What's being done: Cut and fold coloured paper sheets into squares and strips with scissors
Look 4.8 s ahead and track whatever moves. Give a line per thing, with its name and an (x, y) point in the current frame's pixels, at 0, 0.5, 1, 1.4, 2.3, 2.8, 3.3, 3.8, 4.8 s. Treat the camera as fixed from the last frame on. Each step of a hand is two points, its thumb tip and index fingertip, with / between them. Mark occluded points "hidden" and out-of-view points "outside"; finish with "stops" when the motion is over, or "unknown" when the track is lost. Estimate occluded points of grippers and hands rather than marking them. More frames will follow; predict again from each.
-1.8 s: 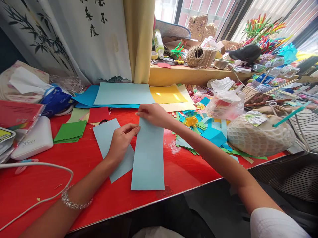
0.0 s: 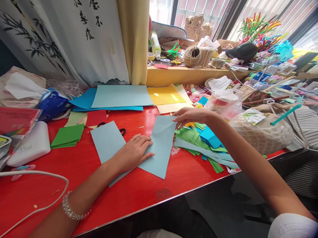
folded light blue paper sheet: (159, 147) (177, 170) (165, 153) (163, 165) (158, 136) (160, 161) (157, 170) (160, 173) (156, 188)
left hand: (155, 154)/(155, 144) (144, 130)/(148, 125) (139, 130)/(140, 137) (140, 134)/(141, 131) (114, 117)/(126, 116) (148, 148)/(149, 145) (146, 144)/(144, 139) (147, 140)/(147, 144) (146, 143)/(149, 148)
right hand: (172, 121)/(171, 123) (148, 128)/(164, 127) (155, 121)/(169, 125) (155, 116)/(168, 122) (192, 140)/(182, 136) (186, 144)/(183, 144) (149, 144)/(151, 133) (152, 133)/(151, 136) (149, 144)/(149, 147)

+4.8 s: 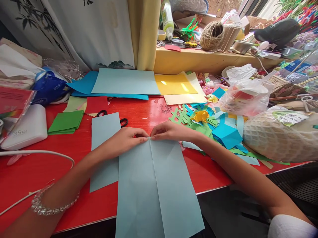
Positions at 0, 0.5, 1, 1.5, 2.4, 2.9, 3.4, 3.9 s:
folded light blue paper sheet: (157, 188) (160, 189) (161, 189) (165, 187) (161, 185) (157, 171) (160, 168) (157, 167)
left hand: (149, 137)/(152, 142) (149, 141)/(151, 145) (150, 142)/(153, 141) (147, 131)/(149, 133) (146, 155)/(148, 135) (141, 146)/(145, 131) (143, 147)/(145, 132) (141, 145)/(145, 130)
right hand: (153, 138)/(152, 142) (154, 141)/(152, 144) (155, 141)/(151, 145) (155, 137)/(153, 141) (152, 145)/(145, 131) (152, 145)/(147, 131) (153, 143)/(146, 131) (155, 139)/(148, 122)

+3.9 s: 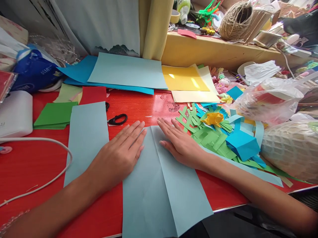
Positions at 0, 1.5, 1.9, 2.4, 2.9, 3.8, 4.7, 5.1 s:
folded light blue paper sheet: (162, 180) (164, 182) (160, 177) (159, 173) (160, 174) (150, 163) (150, 156) (151, 152)
left hand: (143, 151)/(149, 132) (151, 162)/(149, 138) (148, 159)/(147, 136) (150, 161)/(148, 138) unknown
right hand: (160, 144)/(153, 123) (157, 148)/(153, 130) (156, 144)/(153, 127) (158, 145)/(154, 130) (159, 145)/(154, 129) (154, 155)/(152, 131) (154, 148)/(153, 125) (156, 150)/(151, 132)

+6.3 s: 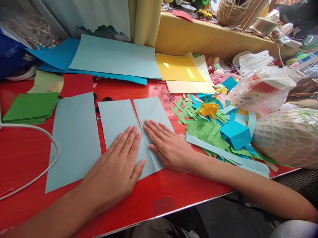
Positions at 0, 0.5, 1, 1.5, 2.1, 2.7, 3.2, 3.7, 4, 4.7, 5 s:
folded light blue paper sheet: (140, 139) (136, 138) (132, 133) (122, 136) (122, 135) (121, 131) (116, 133) (122, 139) (122, 139) (140, 156) (146, 156)
light blue paper strip: (74, 140) (74, 140) (74, 140) (74, 140) (74, 140) (74, 140) (74, 140) (74, 140) (60, 128) (119, 154) (137, 161)
light blue paper half-sheet: hidden hidden hidden (154, 122) (155, 120) (158, 120) (157, 121) (156, 122) (155, 150) (156, 169) (153, 161)
right hand: (148, 147)/(143, 128) (149, 146)/(146, 127) (153, 138)/(146, 120) (151, 145)/(146, 127) (153, 147)/(147, 128) (153, 143)/(148, 125) unknown

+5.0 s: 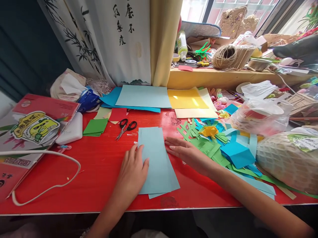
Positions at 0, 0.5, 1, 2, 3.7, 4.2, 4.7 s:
folded light blue paper sheet: (157, 161) (167, 170) (174, 183) (157, 130) (85, 133) (65, 139) hidden
light blue paper strip: (152, 162) (163, 172) (170, 185) (158, 131) (85, 133) (65, 139) hidden
left hand: (145, 156)/(143, 146) (154, 143)/(153, 137) (157, 149)/(151, 144) (135, 128)/(129, 119) (75, 144)/(60, 145) (61, 151)/(23, 140) unknown
right hand: (171, 146)/(165, 138) (171, 152)/(167, 138) (165, 161)/(163, 138) (186, 131)/(185, 122) (173, 144)/(170, 142) (171, 145)/(169, 144) (170, 148)/(168, 148)

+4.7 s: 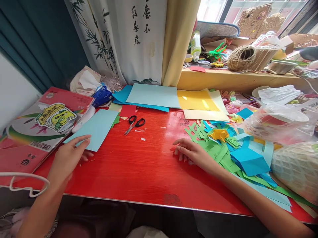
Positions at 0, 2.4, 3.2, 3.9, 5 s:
right hand: (177, 146)/(174, 146) (175, 151)/(173, 153) (175, 151)/(173, 154) (179, 150)/(172, 151) (176, 153)/(172, 154)

